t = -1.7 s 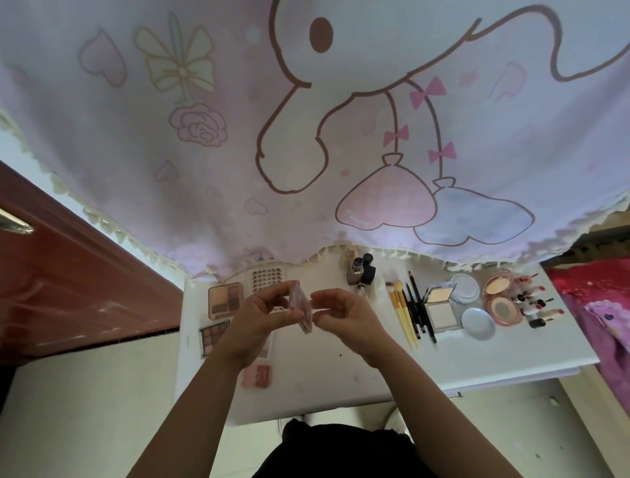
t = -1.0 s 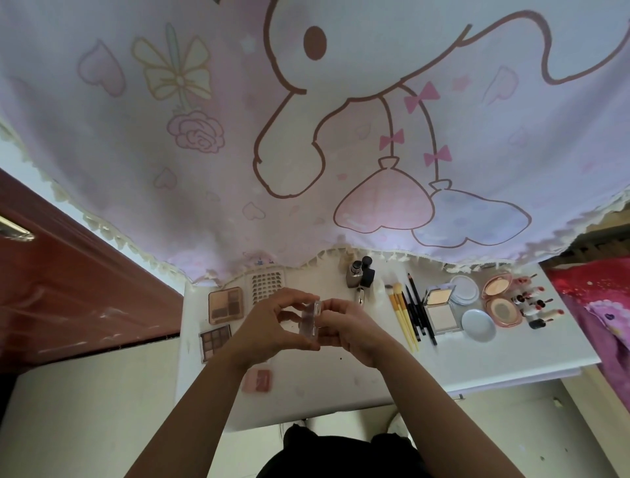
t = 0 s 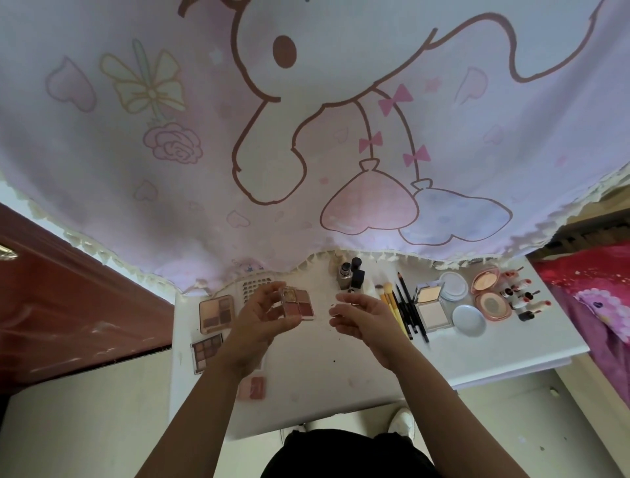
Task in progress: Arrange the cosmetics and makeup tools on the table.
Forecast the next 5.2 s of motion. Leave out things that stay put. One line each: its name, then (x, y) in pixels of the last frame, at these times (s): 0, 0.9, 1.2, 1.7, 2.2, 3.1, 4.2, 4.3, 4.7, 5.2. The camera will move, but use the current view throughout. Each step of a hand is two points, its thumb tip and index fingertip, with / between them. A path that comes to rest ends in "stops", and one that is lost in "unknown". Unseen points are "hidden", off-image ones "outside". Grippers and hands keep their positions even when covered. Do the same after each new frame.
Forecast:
red-toned four-pan eyeshadow palette: (296, 304) (377, 356) (378, 355) (384, 348) stops
white nine-pan eyeshadow palette: (256, 354) (256, 354) (256, 354) (256, 354) (256, 354) (268, 340) (310, 331) (307, 338) (303, 351) (344, 363)
left hand: (301, 325)/(290, 291) (365, 365)/(364, 357) (365, 350)/(360, 345) (347, 354)/(345, 341) (245, 379)/(240, 364) (249, 334)/(258, 335) (310, 330)/(310, 314) (308, 334)/(314, 321) (293, 330)/(305, 329) (330, 360)/(339, 355)
right hand: (336, 308)/(336, 299) (394, 360)/(391, 344) (402, 359)/(397, 345) (401, 352)/(390, 339) (303, 362)/(292, 347) (286, 343)/(287, 324) (322, 346)/(318, 326) (324, 339)/(320, 325) (339, 297)/(335, 296) (366, 364)/(356, 355)

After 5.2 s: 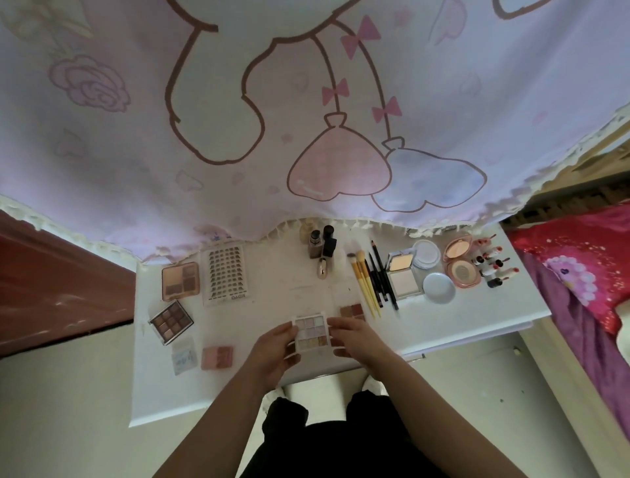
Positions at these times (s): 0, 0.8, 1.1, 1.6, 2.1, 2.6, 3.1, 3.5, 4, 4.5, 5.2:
white nine-pan eyeshadow palette: (311, 332) (325, 328) stops
pink blush compact: (217, 357) (217, 357) (217, 357) (217, 357) (218, 322) (242, 299) (248, 297) (245, 311) (247, 309) (255, 315) (296, 340)
left hand: (297, 330)/(307, 325) (308, 338)/(309, 330) (255, 335)/(257, 324) (178, 373)/(189, 356) (201, 335)/(204, 326) (241, 303)/(249, 302) (244, 301)/(251, 288) (239, 303)/(254, 293) (239, 305)/(258, 293) (249, 304)/(269, 301) (285, 339)/(285, 334)
right hand: (333, 333)/(324, 324) (349, 339)/(341, 324) (320, 324)/(316, 312) (226, 371)/(232, 335) (219, 338)/(224, 335) (248, 312)/(248, 305) (256, 314)/(258, 296) (251, 338)/(243, 277) (255, 329)/(240, 281) (269, 267)/(263, 266) (314, 343)/(302, 338)

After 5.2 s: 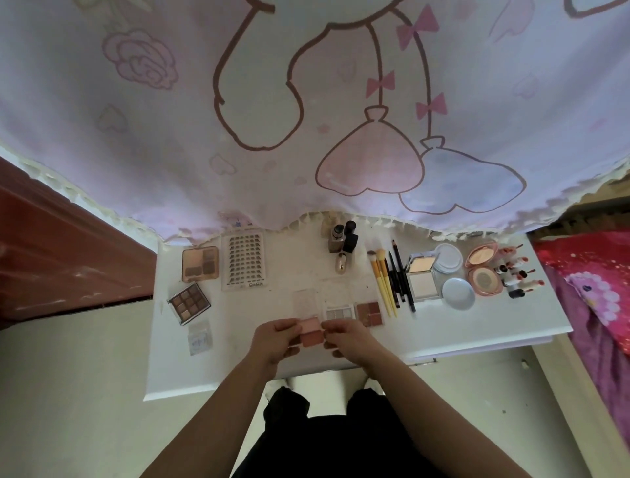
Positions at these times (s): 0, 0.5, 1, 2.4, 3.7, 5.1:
dark nine-pan eyeshadow palette: (189, 303) (189, 303) (189, 303) (171, 301) (282, 314) (220, 303)
left hand: (300, 330)/(300, 326) (305, 329)/(303, 323) (291, 328)/(292, 318) (158, 311)/(160, 302) (256, 301)/(266, 289) (207, 274)/(228, 290)
right hand: (330, 337)/(318, 330) (334, 349)/(323, 335) (332, 336)/(326, 324) (166, 315)/(183, 299) (283, 346)/(295, 278) (229, 324)/(212, 312)

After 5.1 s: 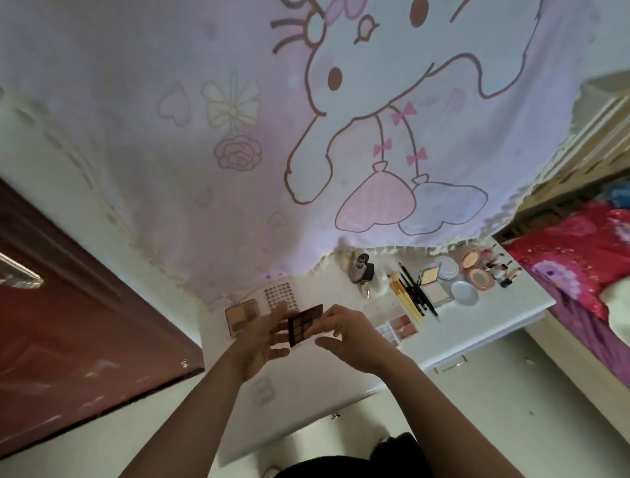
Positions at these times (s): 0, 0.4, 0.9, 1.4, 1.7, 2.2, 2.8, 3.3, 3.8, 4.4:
dark nine-pan eyeshadow palette: (305, 324) (306, 342) (325, 348) (333, 362) (337, 360) (344, 359) stops
small clear single-pan compact: (262, 391) (262, 391) (262, 391) (262, 391) (262, 391) (262, 391) (263, 395) (267, 363) (282, 354) (292, 362)
left hand: (288, 303)/(302, 317) (292, 338)/(293, 330) (321, 364)/(310, 346) (325, 372)/(317, 365) (327, 365)/(324, 362) (314, 372)/(316, 366) (268, 408)/(254, 390) (272, 381)/(261, 359) (278, 361)/(275, 340) (279, 376)/(288, 369)
right hand: (316, 341)/(301, 333) (336, 347)/(329, 342) (351, 342)/(352, 337) (357, 360)/(346, 352) (362, 368)/(352, 357) (360, 359)/(353, 351) (300, 383)/(293, 375) (283, 350)/(274, 349) (296, 343)/(288, 348) (307, 350)/(300, 344)

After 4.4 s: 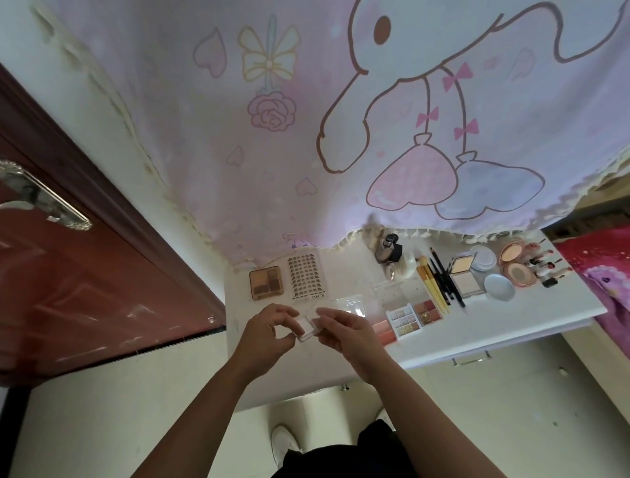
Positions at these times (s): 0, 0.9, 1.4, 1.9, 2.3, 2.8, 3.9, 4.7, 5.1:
small clear single-pan compact: (306, 328) (326, 348) (331, 352) (337, 353) stops
brown contour palette: (266, 282) (266, 282) (266, 282) (266, 282) (266, 282) (262, 290) (293, 292) (288, 298) (281, 295)
left hand: (292, 339)/(302, 334) (319, 350)/(315, 343) (325, 354)/(323, 348) (307, 348)/(306, 340) (249, 349)/(249, 318) (243, 353)/(251, 315) (288, 286)/(294, 282) (271, 289)/(269, 283) (266, 301)/(258, 290)
right hand: (322, 319)/(316, 313) (343, 352)/(335, 345) (352, 369)/(347, 357) (352, 345)/(346, 337) (295, 304)/(292, 288) (272, 305)/(262, 278) (291, 314)/(303, 283) (311, 298)/(308, 286) (327, 301)/(329, 279)

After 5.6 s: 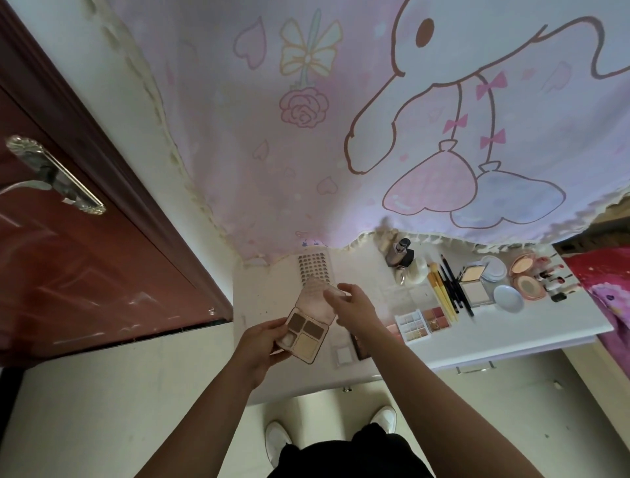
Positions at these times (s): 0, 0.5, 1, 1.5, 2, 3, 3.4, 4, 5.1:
brown contour palette: (302, 335) (310, 352) (316, 353) stops
clear false eyelash box: (314, 269) (314, 269) (314, 269) (314, 269) (314, 268) (310, 265) (308, 287) (375, 311) (350, 333)
left hand: (287, 328)/(295, 321) (302, 360)/(298, 348) (307, 358)/(316, 351) (276, 310)/(280, 300) (291, 275)/(296, 277) (291, 241)/(300, 245) (309, 271)/(313, 265) (391, 322)/(375, 270) (328, 294)/(336, 275)
right hand: (326, 292)/(336, 288) (335, 373)/(321, 365) (342, 367)/(327, 353) (346, 298)/(344, 288) (330, 271)/(336, 263) (344, 267)/(343, 256) (335, 313)/(334, 282) (402, 338)/(377, 305) (427, 301)/(381, 298)

